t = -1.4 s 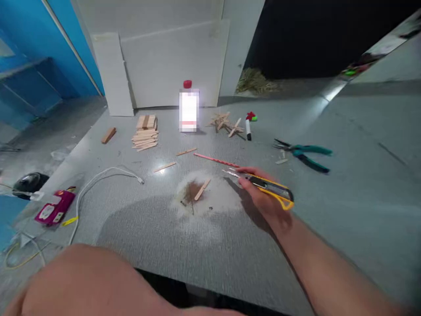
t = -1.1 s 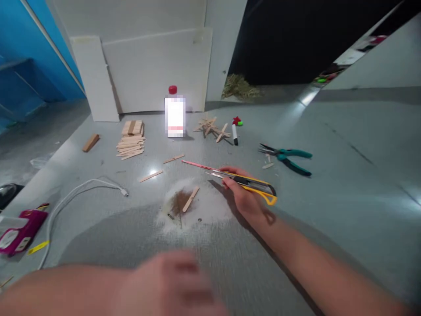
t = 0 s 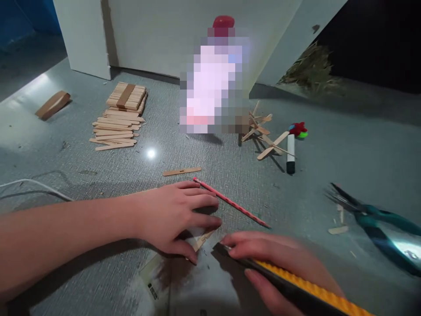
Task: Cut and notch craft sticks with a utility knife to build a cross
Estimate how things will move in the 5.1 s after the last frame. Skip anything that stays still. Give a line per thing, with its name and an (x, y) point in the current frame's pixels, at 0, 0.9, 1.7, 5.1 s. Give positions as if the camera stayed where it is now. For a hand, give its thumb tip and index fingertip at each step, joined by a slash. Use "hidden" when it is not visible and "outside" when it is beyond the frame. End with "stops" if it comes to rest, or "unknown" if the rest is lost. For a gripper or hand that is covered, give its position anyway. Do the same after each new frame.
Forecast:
yellow and black utility knife: (296, 286) (270, 275) (272, 278) (253, 276)
right hand: (245, 256)/(231, 256) (233, 254)/(223, 254) (228, 257)/(220, 256) (230, 259)/(215, 256)

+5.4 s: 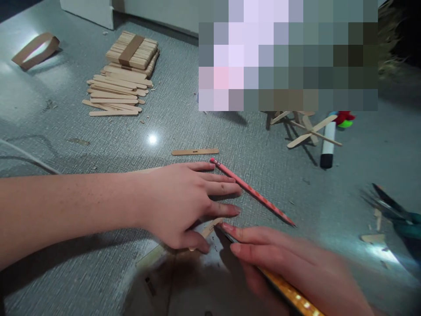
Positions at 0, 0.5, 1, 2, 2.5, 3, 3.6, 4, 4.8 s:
yellow and black utility knife: (282, 286) (297, 285) (280, 287) (293, 288) (296, 287) (281, 284) (346, 306) (374, 234) (328, 279)
wooden craft stick: (207, 231) (207, 230) (207, 231) (207, 229) (207, 229) (206, 229) (197, 229) (208, 230) outside
left hand: (208, 252)/(238, 214) (209, 252)/(239, 215) (210, 253)/(238, 216) (207, 252)/(238, 216) (207, 250)/(239, 214) (207, 250)/(238, 213) (218, 227)/(231, 213) (213, 220)/(205, 213) outside
right hand: (248, 258)/(231, 257) (244, 256)/(237, 257) (241, 254)/(227, 251) (247, 252)/(235, 252) (246, 250)/(233, 253) (242, 249)/(227, 249) (273, 263)/(262, 263) (279, 241)/(290, 235) outside

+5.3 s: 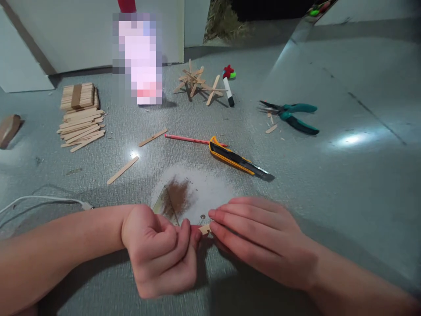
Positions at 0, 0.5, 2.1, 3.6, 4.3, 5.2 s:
yellow and black utility knife: (238, 161) (238, 161) (266, 208) (236, 217) (238, 219) (241, 232)
wooden craft stick: (205, 229) (207, 235) (198, 203) stops
left hand: (191, 228)/(178, 250) (191, 259)/(194, 264) (198, 221)/(209, 188) (200, 217)/(214, 192) stops
right hand: (221, 233)/(214, 237) (227, 240)/(209, 236) (251, 208)/(233, 206) (213, 207)/(209, 210) (216, 207)/(211, 211) (209, 210)/(228, 233)

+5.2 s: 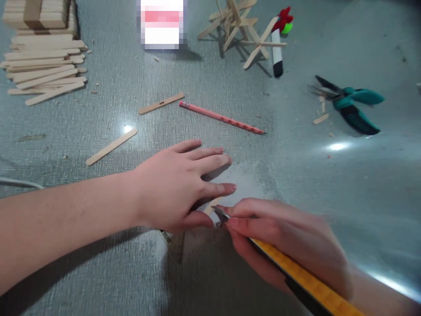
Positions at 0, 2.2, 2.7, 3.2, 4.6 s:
yellow and black utility knife: (296, 274) (303, 262) (298, 262) (320, 254) (305, 263)
clear plastic triangle ruler: (173, 235) (173, 235) (173, 235) (173, 235) (201, 231)
left hand: (211, 221)/(235, 190) (209, 217)/(233, 188) (210, 218)/(233, 188) (221, 228)/(218, 184) (209, 201)/(201, 204)
right hand: (229, 217)/(257, 256) (236, 218)/(228, 230) (230, 217)/(231, 237) (248, 219)/(247, 223) (240, 219)/(232, 229)

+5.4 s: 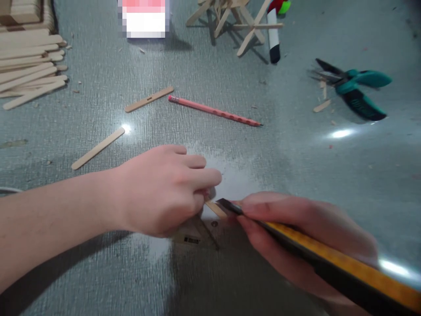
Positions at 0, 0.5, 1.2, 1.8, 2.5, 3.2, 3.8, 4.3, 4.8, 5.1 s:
yellow and black utility knife: (322, 259) (316, 256) (311, 259) (297, 269) (315, 267) (345, 249) (348, 249) (349, 243) (349, 254) (340, 252)
wooden craft stick: (214, 208) (212, 207) (212, 207) (212, 207) (211, 206) (209, 213) (208, 219) (223, 194) (217, 178) (219, 176)
clear plastic triangle ruler: (196, 232) (196, 232) (196, 232) (196, 232) (196, 232) (196, 232) (196, 232) (208, 225) (218, 217) (218, 218)
left hand: (198, 202)/(195, 203) (199, 192)/(198, 201) (201, 193)/(201, 202) (202, 192)/(197, 202) (202, 190)/(195, 201) (210, 197)/(207, 208) (209, 195)/(206, 202) (215, 201)/(207, 199) (204, 204)/(206, 200) (206, 205)/(206, 203)
right hand: (246, 217)/(243, 224) (239, 217)/(231, 219) (233, 216)/(230, 219) (232, 221)/(236, 236) (236, 220)/(239, 226) (249, 212)/(251, 214) (250, 211)/(248, 217) (256, 205)/(256, 202) (242, 195)/(242, 197) (239, 198)/(237, 201)

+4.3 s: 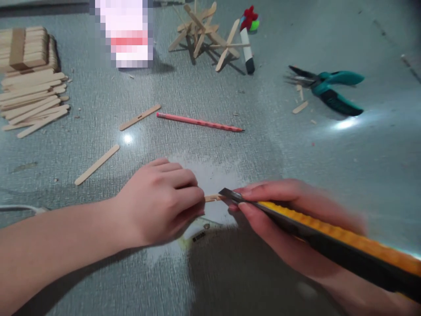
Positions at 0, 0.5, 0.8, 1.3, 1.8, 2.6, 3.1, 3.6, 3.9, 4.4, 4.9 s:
yellow and black utility knife: (316, 235) (313, 245) (305, 243) (305, 243) (303, 245) (303, 246) (298, 242) (291, 236) (286, 229) (285, 228) (283, 232)
wooden craft stick: (212, 198) (207, 184) (208, 182) (206, 183) (206, 182) (205, 182) (205, 182) (204, 178) stops
clear plastic triangle ruler: (199, 228) (208, 221) (208, 221) (208, 221) (208, 221) (208, 221) (208, 221) (208, 221) hidden hidden hidden
left hand: (205, 205)/(199, 204) (195, 208)/(198, 204) (196, 210)/(199, 208) (195, 208)/(199, 205) (197, 207)/(196, 209) (194, 212)/(198, 210) (194, 206)/(195, 207) (192, 200)/(191, 205) (192, 201)/(190, 208) (193, 201)/(192, 208) (194, 199)/(192, 212)
right hand: (241, 206)/(239, 204) (227, 198)/(224, 200) (225, 201)/(221, 204) (224, 201)/(218, 201) (224, 201)/(218, 203) (225, 201)/(219, 201) (221, 200)/(218, 200) (222, 198)/(214, 196) (223, 197)/(213, 197) (219, 195)/(212, 196) (220, 197)/(215, 201)

